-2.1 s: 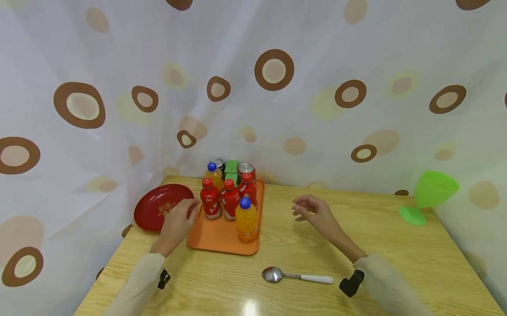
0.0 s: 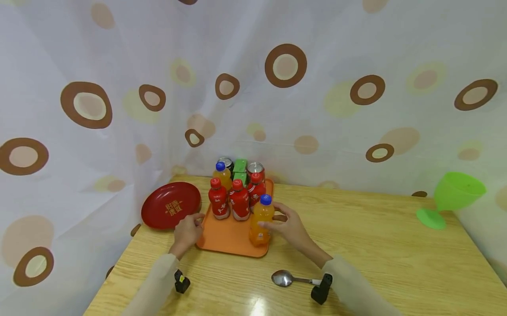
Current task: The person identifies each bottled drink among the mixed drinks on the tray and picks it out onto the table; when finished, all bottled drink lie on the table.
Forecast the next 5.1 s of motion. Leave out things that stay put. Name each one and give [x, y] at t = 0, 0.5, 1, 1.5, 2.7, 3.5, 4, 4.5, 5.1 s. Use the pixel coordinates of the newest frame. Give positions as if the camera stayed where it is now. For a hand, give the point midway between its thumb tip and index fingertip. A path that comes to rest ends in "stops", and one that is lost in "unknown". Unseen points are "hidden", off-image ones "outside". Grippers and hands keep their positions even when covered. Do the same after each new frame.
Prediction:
orange juice bottle with blue cap: [261, 221] [291, 207] [321, 204] [330, 200] [327, 187] stops
right hand: [268, 210] [298, 197] [328, 193] [338, 190] [333, 181] [331, 181] [344, 181] [347, 186] [328, 187]

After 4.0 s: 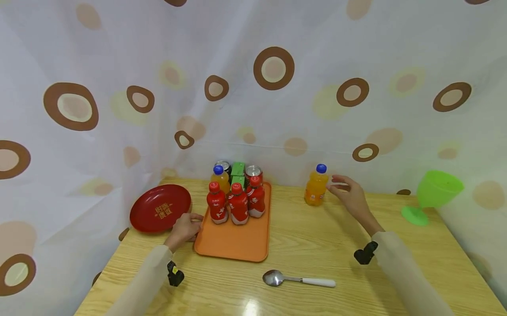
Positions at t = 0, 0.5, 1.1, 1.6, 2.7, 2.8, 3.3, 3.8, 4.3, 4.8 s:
red drink bottle: [255, 197] [255, 197] [255, 197] [255, 197] [255, 197] [255, 197] [257, 198] [258, 199] [278, 197] [324, 204]
right hand: [332, 180] [336, 185] [318, 187] [297, 191] [272, 191] [271, 191] [264, 191] [263, 192] [282, 193] [329, 195]

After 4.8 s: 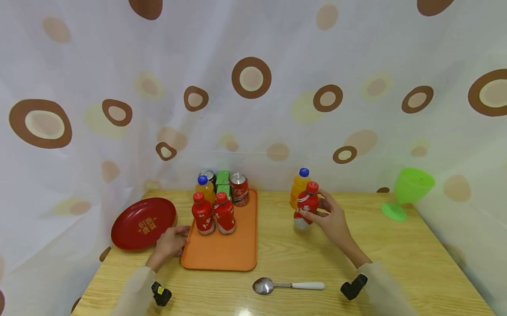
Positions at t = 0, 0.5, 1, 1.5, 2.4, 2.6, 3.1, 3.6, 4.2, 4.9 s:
red drink bottle: [307, 206] [331, 197] [333, 195] stops
right hand: [313, 197] [337, 190] [339, 188] [337, 186] [339, 187] [342, 188] [348, 190] [321, 196] [292, 200] [264, 202]

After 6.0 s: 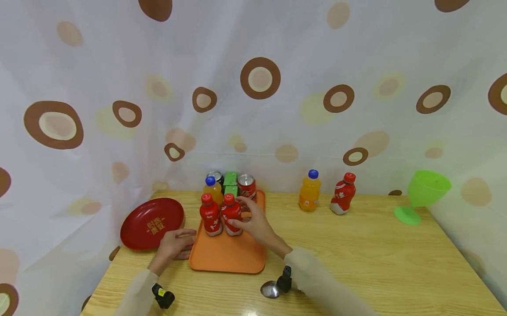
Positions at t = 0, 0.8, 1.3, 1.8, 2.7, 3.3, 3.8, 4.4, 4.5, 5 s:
red drink bottle: [232, 215] [246, 217] [286, 209] [305, 212] [357, 216] [367, 210] stops
right hand: [239, 207] [252, 208] [292, 203] [311, 205] [364, 209] [374, 204] [371, 216] [346, 226] [339, 220] [299, 211]

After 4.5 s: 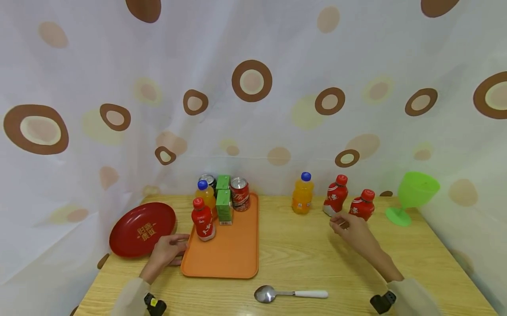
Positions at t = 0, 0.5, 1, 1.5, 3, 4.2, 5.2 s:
red drink bottle: [203, 219] [203, 219] [203, 219] [203, 219] [206, 226] [227, 228] [297, 213]
right hand: [332, 222] [292, 213] [263, 207] [243, 202] [211, 213] [234, 214] [301, 202]

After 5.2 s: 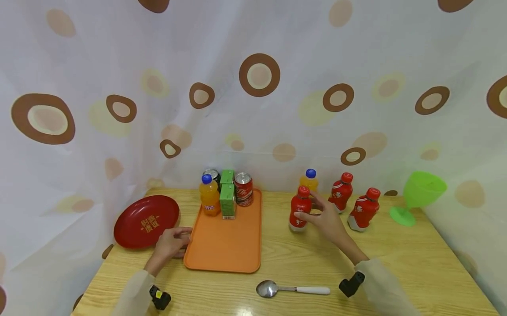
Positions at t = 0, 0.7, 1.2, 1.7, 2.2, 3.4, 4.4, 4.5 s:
right hand: [305, 200] [308, 199] [308, 199] [308, 198] [308, 187] [249, 181] [215, 185] [215, 185]

